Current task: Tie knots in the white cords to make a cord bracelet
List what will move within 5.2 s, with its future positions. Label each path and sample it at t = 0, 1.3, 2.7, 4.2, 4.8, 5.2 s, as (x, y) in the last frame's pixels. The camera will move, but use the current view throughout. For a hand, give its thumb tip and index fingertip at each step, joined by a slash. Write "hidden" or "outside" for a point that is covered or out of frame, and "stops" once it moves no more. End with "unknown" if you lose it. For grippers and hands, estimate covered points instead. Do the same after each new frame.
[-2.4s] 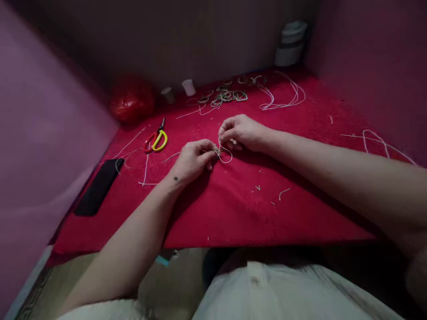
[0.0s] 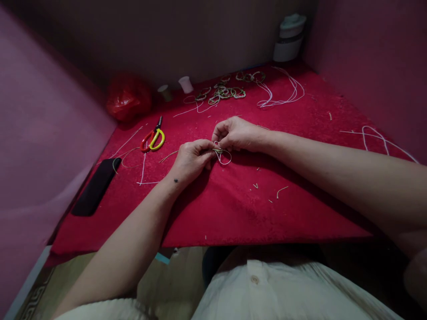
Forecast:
left hand: (218, 153)/(222, 151) (214, 155)/(218, 160) (218, 154)/(222, 154) (215, 153)/(218, 153) (217, 159)/(216, 162) (212, 151)/(215, 152)
right hand: (220, 149)/(215, 144) (218, 147)/(214, 152) (232, 155)/(238, 158) (232, 138)/(237, 142) (230, 134)/(234, 138) (249, 116)/(247, 113)

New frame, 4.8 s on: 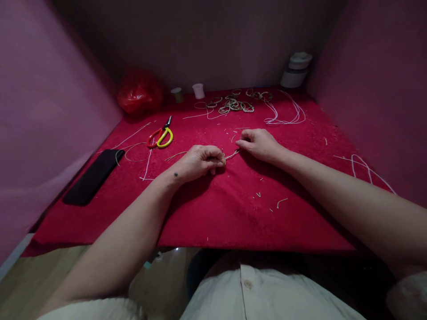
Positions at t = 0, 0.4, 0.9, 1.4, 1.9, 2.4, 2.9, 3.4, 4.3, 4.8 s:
left hand: (225, 165)/(223, 167) (222, 157)/(224, 158) (223, 157)/(226, 158) (210, 145)/(213, 145) (207, 175)/(209, 179) (213, 163)/(214, 166) (212, 159)/(215, 161) (181, 149)/(182, 151) (205, 142)/(206, 141) (214, 148)/(216, 147)
right hand: (237, 143)/(241, 147) (259, 130)/(257, 128) (227, 158)/(220, 149) (221, 157)/(221, 149) (227, 159)/(216, 152) (223, 161)/(220, 162) (220, 162)/(223, 163) (220, 162)/(225, 163) (224, 163)/(217, 152) (223, 161)/(218, 152)

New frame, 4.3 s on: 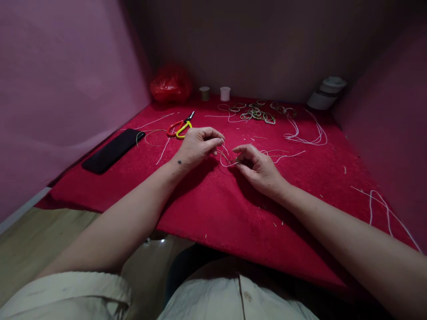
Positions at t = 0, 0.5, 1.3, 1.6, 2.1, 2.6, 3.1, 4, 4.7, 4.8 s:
left hand: (223, 142)/(225, 142) (231, 150)/(233, 150) (234, 158)/(238, 158) (234, 158)/(238, 158) (230, 150)/(229, 153) (217, 153)/(220, 154) (234, 170)/(230, 176) (236, 170)/(238, 177) (216, 168)/(217, 172) (213, 166)/(214, 170)

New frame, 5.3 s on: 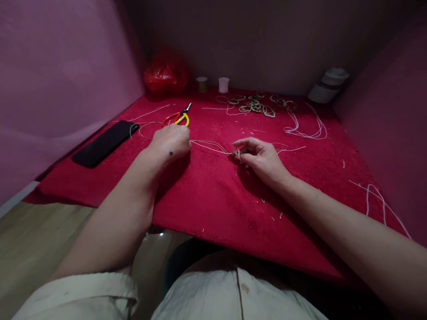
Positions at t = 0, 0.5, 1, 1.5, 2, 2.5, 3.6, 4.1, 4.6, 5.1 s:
left hand: (185, 143)/(186, 144) (167, 134)/(170, 136) (227, 157)/(226, 157) (223, 150)/(221, 151) (219, 146)/(217, 147) (216, 148)/(216, 149) (218, 148)/(221, 148) (215, 150)/(215, 151) (219, 151)/(221, 151) (224, 160)/(221, 157)
right hand: (238, 157)/(234, 147) (242, 159)/(236, 147) (238, 157)/(236, 146) (235, 158)/(234, 146) (233, 160)/(230, 149) (236, 160)/(231, 149) (235, 161)/(231, 150) (234, 160)/(231, 151) (239, 160)/(233, 149) (270, 141)/(264, 134)

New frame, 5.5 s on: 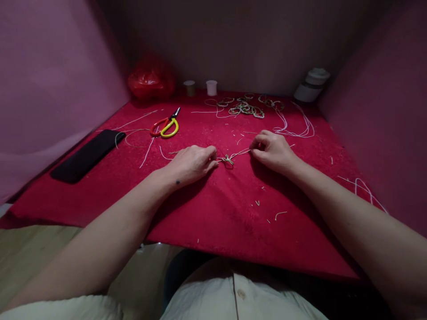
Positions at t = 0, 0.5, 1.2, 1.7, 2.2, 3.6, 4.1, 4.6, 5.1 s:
left hand: (216, 163)/(212, 161) (216, 163)/(212, 161) (216, 164)/(214, 162) (212, 162)/(210, 163) (197, 165)/(195, 169) (218, 173)/(218, 172) (222, 161)/(220, 166) (223, 160)/(222, 165) (219, 161)/(220, 165)
right hand: (255, 150)/(251, 150) (252, 157)/(259, 163) (243, 152)/(244, 156) (245, 157)/(244, 160) (259, 167)/(262, 172) (237, 164)/(235, 164) (235, 160)/(233, 163) (234, 161)/(234, 165) (243, 166)/(238, 170)

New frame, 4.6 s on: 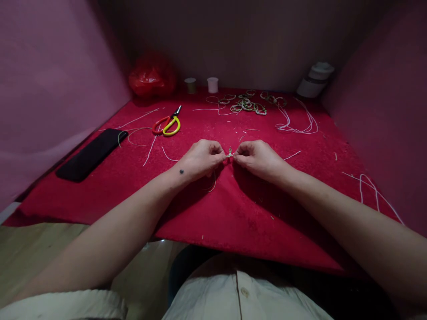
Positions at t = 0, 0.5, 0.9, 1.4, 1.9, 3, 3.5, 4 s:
left hand: (225, 157)/(224, 163) (221, 159)/(223, 163) (225, 164)/(223, 171) (180, 164)/(172, 170) (228, 160)/(226, 159) (228, 158)/(228, 165) stops
right hand: (237, 158)/(236, 162) (246, 163)/(241, 167) (238, 161)/(234, 161) (239, 159)/(237, 165) (239, 159)/(236, 164) (232, 158)/(234, 161) (236, 158)/(235, 163) (238, 160)/(234, 161)

